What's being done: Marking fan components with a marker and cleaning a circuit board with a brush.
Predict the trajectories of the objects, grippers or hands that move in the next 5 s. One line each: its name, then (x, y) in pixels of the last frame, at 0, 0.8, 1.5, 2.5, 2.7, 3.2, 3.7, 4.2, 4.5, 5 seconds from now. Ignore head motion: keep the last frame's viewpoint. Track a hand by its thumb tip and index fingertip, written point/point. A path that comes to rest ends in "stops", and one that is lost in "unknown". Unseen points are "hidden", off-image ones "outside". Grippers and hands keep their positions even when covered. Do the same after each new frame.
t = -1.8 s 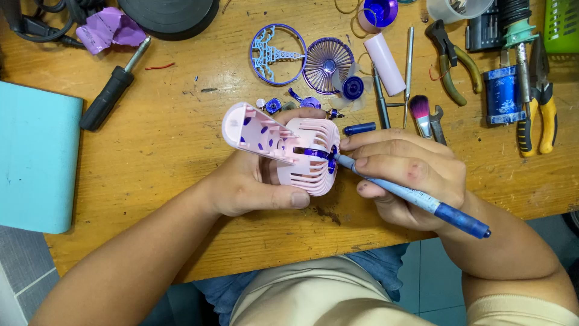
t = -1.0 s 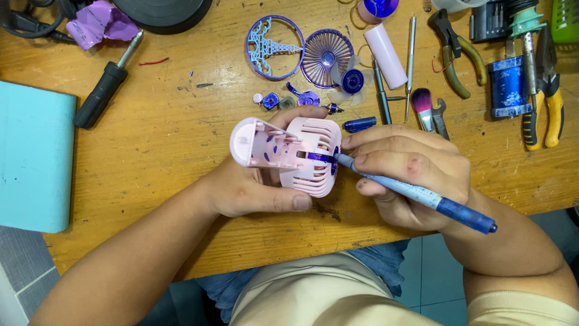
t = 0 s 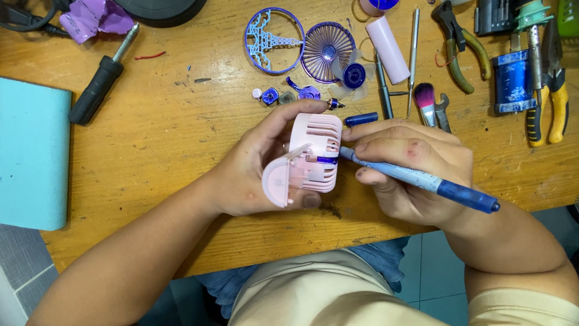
pink plastic fan housing: (306, 158) (303, 156) (298, 135) (299, 135) (300, 135) stops
blue marker pen: (419, 179) (418, 177) (452, 167) (438, 203) (437, 202) (422, 190) (422, 190) (421, 193) (420, 188) (421, 187)
left hand: (317, 203)/(322, 109) (314, 201)/(320, 109) (305, 191)/(320, 120) (266, 131)/(331, 120) (270, 136)/(330, 118) (294, 168)/(314, 127) stops
right hand: (362, 175)/(360, 155) (362, 172)/(359, 152) (396, 172)/(386, 144) (382, 197)/(378, 173) (383, 196)/(378, 170) (369, 183)/(365, 160) stops

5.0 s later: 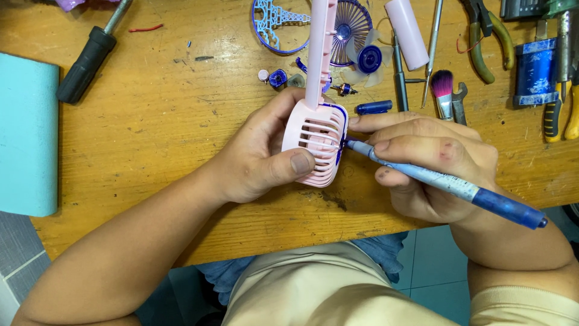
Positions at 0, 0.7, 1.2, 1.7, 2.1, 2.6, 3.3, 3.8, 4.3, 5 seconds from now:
right hand: (387, 175)/(381, 151) (384, 183)/(408, 145) (387, 177)/(381, 156) (388, 175)/(383, 152) (382, 179)/(380, 156) (384, 173)/(381, 151) (378, 173)/(378, 151) (379, 173)/(378, 152) stops

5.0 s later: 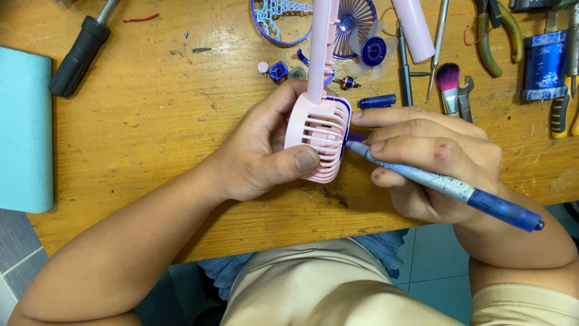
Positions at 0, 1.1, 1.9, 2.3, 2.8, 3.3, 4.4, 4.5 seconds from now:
pink plastic fan housing: (318, 115) (318, 115) (318, 115) (318, 115) (317, 114) (300, 99) (290, 114) (291, 114)
blue marker pen: (443, 184) (439, 188) (442, 185) (443, 182) (441, 181) (436, 187) (408, 195) (409, 195)
left hand: (311, 157)/(327, 98) (310, 156)/(328, 102) (310, 155)/(328, 103) (311, 156)/(328, 99) (310, 156)/(325, 97) (310, 156)/(318, 80) (316, 181)/(310, 90) (316, 180)/(311, 91)
right hand: (380, 173)/(379, 152) (375, 171)/(378, 151) (376, 171)/(378, 151) (379, 169)/(383, 147) (378, 166)/(378, 147) (383, 165)/(392, 144) (362, 172)/(367, 151) (362, 171)/(368, 150)

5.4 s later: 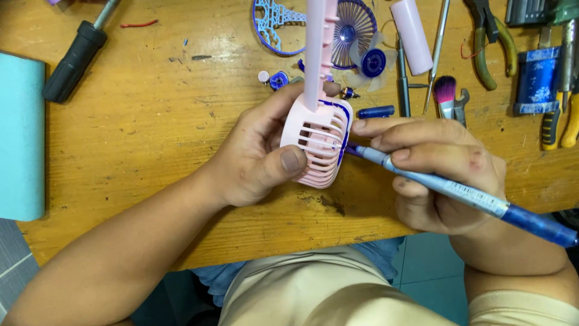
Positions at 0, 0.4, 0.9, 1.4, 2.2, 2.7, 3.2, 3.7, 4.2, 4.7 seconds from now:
blue marker pen: (461, 193) (449, 194) (441, 193) (446, 193) (430, 195) (434, 187) (430, 194) (435, 194) (434, 197) (445, 192)
left hand: (299, 156)/(331, 89) (295, 150)/(328, 83) (299, 151)/(326, 88) (302, 149)/(328, 83) (309, 162)/(330, 86) stops
right hand: (405, 185)/(401, 159) (387, 182)/(387, 160) (382, 176)/(383, 157) (383, 175)/(382, 156) (371, 178)/(371, 157) (371, 176)/(368, 155) (375, 178)/(370, 155) (375, 177)/(373, 156) (374, 176)/(374, 156) (384, 176)/(382, 152)

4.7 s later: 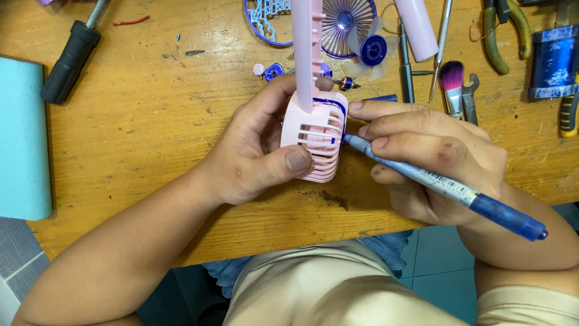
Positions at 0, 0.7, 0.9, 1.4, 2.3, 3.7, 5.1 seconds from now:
blue marker pen: (445, 186) (439, 188) (438, 188) (445, 186) (439, 177) (435, 183) (428, 189)
left hand: (303, 157)/(321, 82) (299, 154)/(323, 87) (299, 154)/(323, 85) (299, 154)/(322, 86) (299, 151)/(319, 88) (301, 155)/(320, 88) (296, 136)/(322, 94)
right hand: (380, 169)/(379, 144) (377, 169)/(374, 147) (375, 169)/(373, 149) (380, 167)/(376, 146) (378, 166)/(370, 145) stops

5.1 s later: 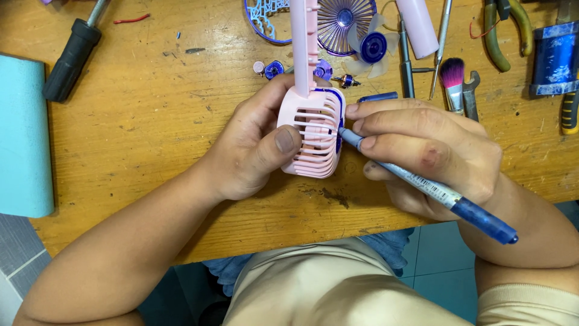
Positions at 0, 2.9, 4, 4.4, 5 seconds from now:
pink plastic fan housing: (310, 109) (322, 78) (336, 105) stops
blue marker pen: (427, 185) hidden (499, 181) (491, 191) (461, 197)
left hand: (295, 132)/(322, 91) (300, 122)/(340, 53) (306, 160)/(333, 68) (303, 155)/(335, 70) (309, 159)/(334, 72)
right hand: (371, 165)/(367, 143) outside (415, 164)/(423, 139) (413, 169)/(419, 145) (391, 173)/(395, 150)

